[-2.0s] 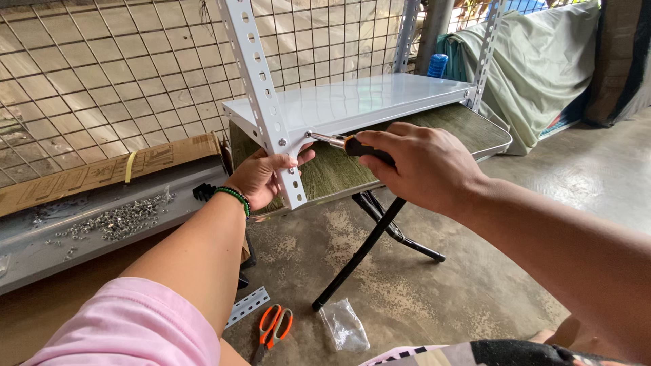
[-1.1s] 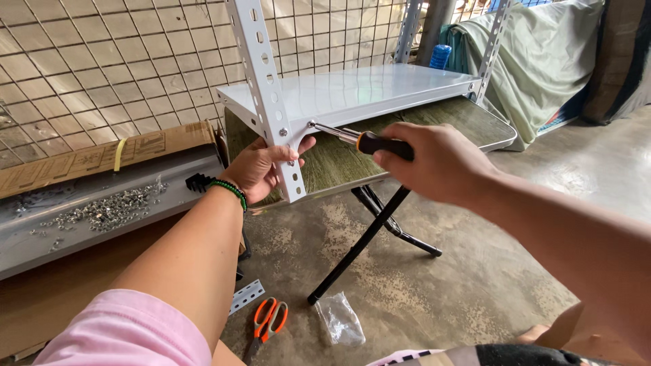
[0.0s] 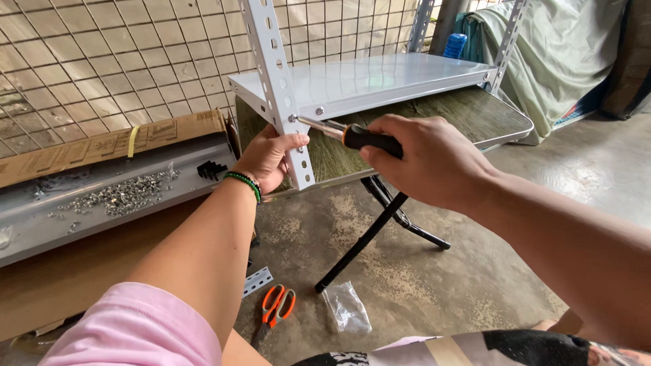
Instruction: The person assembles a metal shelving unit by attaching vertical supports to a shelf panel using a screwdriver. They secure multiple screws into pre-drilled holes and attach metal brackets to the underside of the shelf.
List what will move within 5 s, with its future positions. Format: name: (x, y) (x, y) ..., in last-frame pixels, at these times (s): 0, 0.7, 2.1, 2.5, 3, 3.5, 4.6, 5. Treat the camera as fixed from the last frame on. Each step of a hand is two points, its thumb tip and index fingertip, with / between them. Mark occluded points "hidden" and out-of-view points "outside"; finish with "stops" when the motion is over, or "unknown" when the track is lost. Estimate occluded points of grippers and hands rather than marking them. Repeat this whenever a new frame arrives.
black and orange screwdriver: (360, 137) (348, 131) (355, 176) (356, 179) (353, 175) (355, 173) (415, 143) (399, 121)
left hand: (305, 140)/(301, 128) (305, 141)/(306, 127) (297, 130)/(306, 119) (299, 134)/(305, 119) (300, 132)/(308, 121) (301, 131)/(308, 122) (299, 143)/(298, 129) (294, 149)/(295, 132)
right hand: (360, 155)/(370, 139) (358, 147)/(364, 127) (361, 172)/(364, 155) (363, 175)/(362, 154) (368, 175)/(362, 146) (367, 174)/(360, 143) (422, 160)/(423, 143) (413, 89)/(417, 96)

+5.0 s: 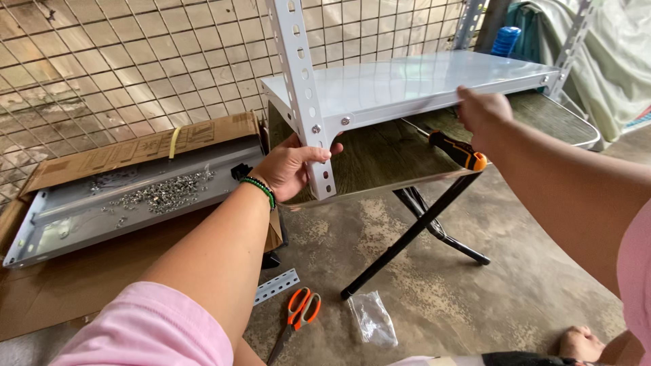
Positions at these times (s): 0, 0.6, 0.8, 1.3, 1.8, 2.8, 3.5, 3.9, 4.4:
white metal shelf panel with slotted uprights: (407, 83) (418, 79) (430, 70) (446, 42) (425, 53) (385, 72) (361, 87) (342, 91) (343, 98)
black and orange screwdriver: (448, 145) (448, 145) (448, 145) (448, 145) (448, 145) (448, 145) hidden hidden (478, 146)
left hand: (326, 155)/(328, 138) (316, 151)/(321, 132) (311, 139)/(296, 114) (306, 115)/(280, 76) (256, 133)/(224, 113) (253, 126)/(250, 126) (229, 137)/(227, 138) (317, 112)/(328, 118) (340, 108)/(345, 113)
right hand: (459, 90)/(464, 98) (449, 74)/(449, 77) (451, 64)/(455, 70) (466, 39)/(471, 47) (410, 66)/(414, 70) (359, 91)/(358, 99) (434, 76)/(434, 81) (412, 82)/(413, 88) (444, 138)/(446, 123)

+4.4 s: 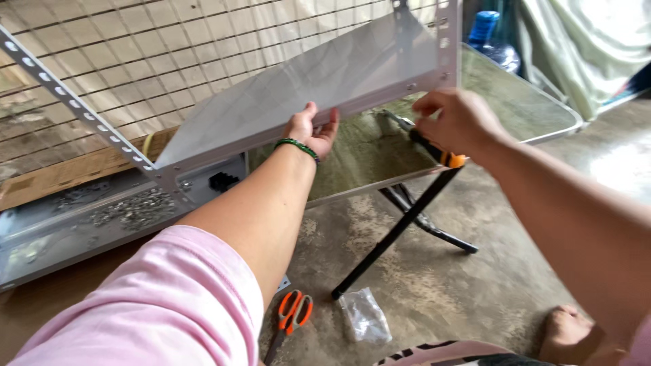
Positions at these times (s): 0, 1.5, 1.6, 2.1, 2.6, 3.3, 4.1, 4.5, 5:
white metal shelf panel with slotted uprights: (310, 91) (306, 92) (305, 89) (296, 101) (293, 100) stops
black and orange screwdriver: (425, 140) (471, 131) (486, 130) (498, 140) (503, 141) (498, 135) (528, 129) (527, 124) (558, 130)
left hand: (309, 102)/(314, 107) (309, 101)/(314, 103) (308, 101)/(315, 104) (336, 91)/(348, 113) (385, 79)/(389, 89) (385, 80)/(391, 89) (379, 82)/(391, 88) (382, 81)/(389, 88) (405, 75)/(407, 85)
right hand: (411, 128)/(414, 112) (434, 140)/(435, 147) (448, 120)/(431, 129) (441, 134)/(431, 147) (434, 147)/(432, 153) (439, 131)/(429, 147) (437, 118)/(426, 132) (441, 113)/(429, 127) (464, 136)/(467, 144)

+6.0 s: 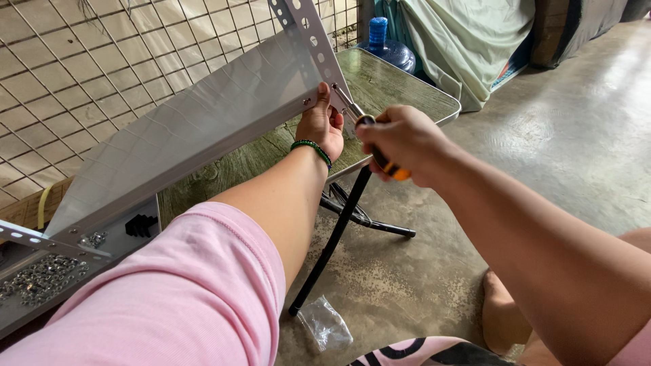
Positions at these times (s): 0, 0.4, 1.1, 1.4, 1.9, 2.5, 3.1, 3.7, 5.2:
white metal shelf panel with slotted uprights: (201, 122) (202, 121) (198, 122) (197, 119) (202, 120) (202, 119) (202, 119) (211, 127) (175, 89)
black and orange screwdriver: (369, 129) (366, 133) (366, 128) (379, 158) (382, 150) (375, 154) (379, 150) (385, 109) (344, 140)
left hand: (318, 84)/(322, 91) (317, 83)/(321, 87) (316, 86)/(320, 93) (319, 84)/(328, 97) (322, 89)/(338, 99) (325, 92)/(336, 99) (324, 94)/(337, 104) (250, 117)/(276, 123) (129, 92)/(135, 96)
right hand: (362, 125)/(373, 136) (358, 131)/(366, 143) (365, 120)/(360, 135) (374, 154)/(379, 162) (374, 159)/(390, 153) (366, 151)/(370, 160) (373, 138)/(368, 152) (384, 129)/(391, 107) (382, 45)/(362, 60)

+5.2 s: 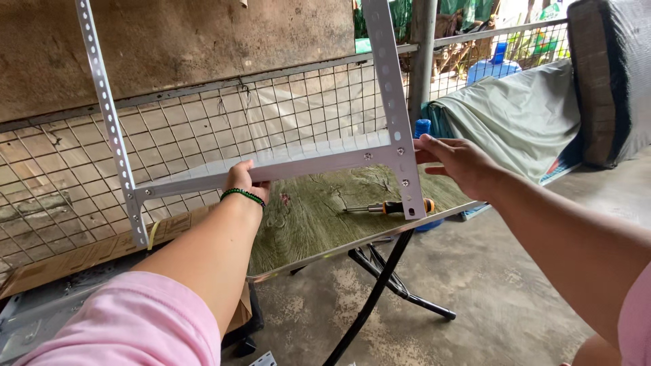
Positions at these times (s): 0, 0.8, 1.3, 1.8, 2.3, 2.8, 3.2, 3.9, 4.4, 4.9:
white metal shelf panel with slotted uprights: (275, 163) (357, 146) (424, 163) (378, 175) (283, 208) (304, 195) (281, 203) (292, 181) (337, 117) (362, 124)
left hand: (247, 162)/(248, 166) (264, 129)/(272, 141) (310, 117)/(338, 151) (263, 138)/(297, 151) (160, 145)/(167, 153) (226, 221)/(227, 242) (234, 232)/(242, 236) (204, 214)/(217, 216) (201, 148)/(204, 151) (224, 147)/(239, 154)
right hand: (426, 139)/(411, 148) (497, 94)/(497, 104) (546, 111)/(557, 125) (455, 99)/(465, 108) (306, 183)/(324, 182) (255, 217)/(273, 224) (288, 192)/(295, 193) (330, 176)/(338, 175) (352, 96)/(360, 100) (363, 84)/(375, 91)

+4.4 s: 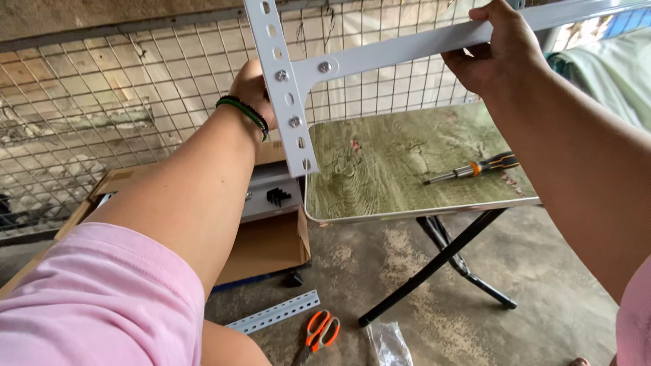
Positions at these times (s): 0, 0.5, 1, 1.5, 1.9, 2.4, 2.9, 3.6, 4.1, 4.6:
white metal shelf panel with slotted uprights: (448, 41) (477, 56) (476, 68) (475, 63) (450, 65) (461, 71) (449, 88) (438, 75) (438, 88) (415, 103)
black and orange screwdriver: (480, 168) (480, 168) (480, 168) (480, 168) (480, 168) (480, 168) (479, 164) (478, 161) (454, 177) (431, 177)
left hand: (281, 63)/(284, 67) (305, 66)/(320, 77) (277, 49)/(311, 66) (278, 93)/(291, 109) (249, 59)/(252, 75) (253, 47)/(266, 67) (243, 67)/(247, 99) (237, 44)/(250, 80) (252, 70)/(259, 88) (228, 199)/(230, 196)
right hand: (477, 13)/(479, 23) outside/(507, 10) outside outside (545, 34)/(599, 21) (583, 38)/outside (521, 94)/(514, 90) (445, 185)/(440, 177) (382, 186)/(364, 170) (367, 193)/(348, 176)

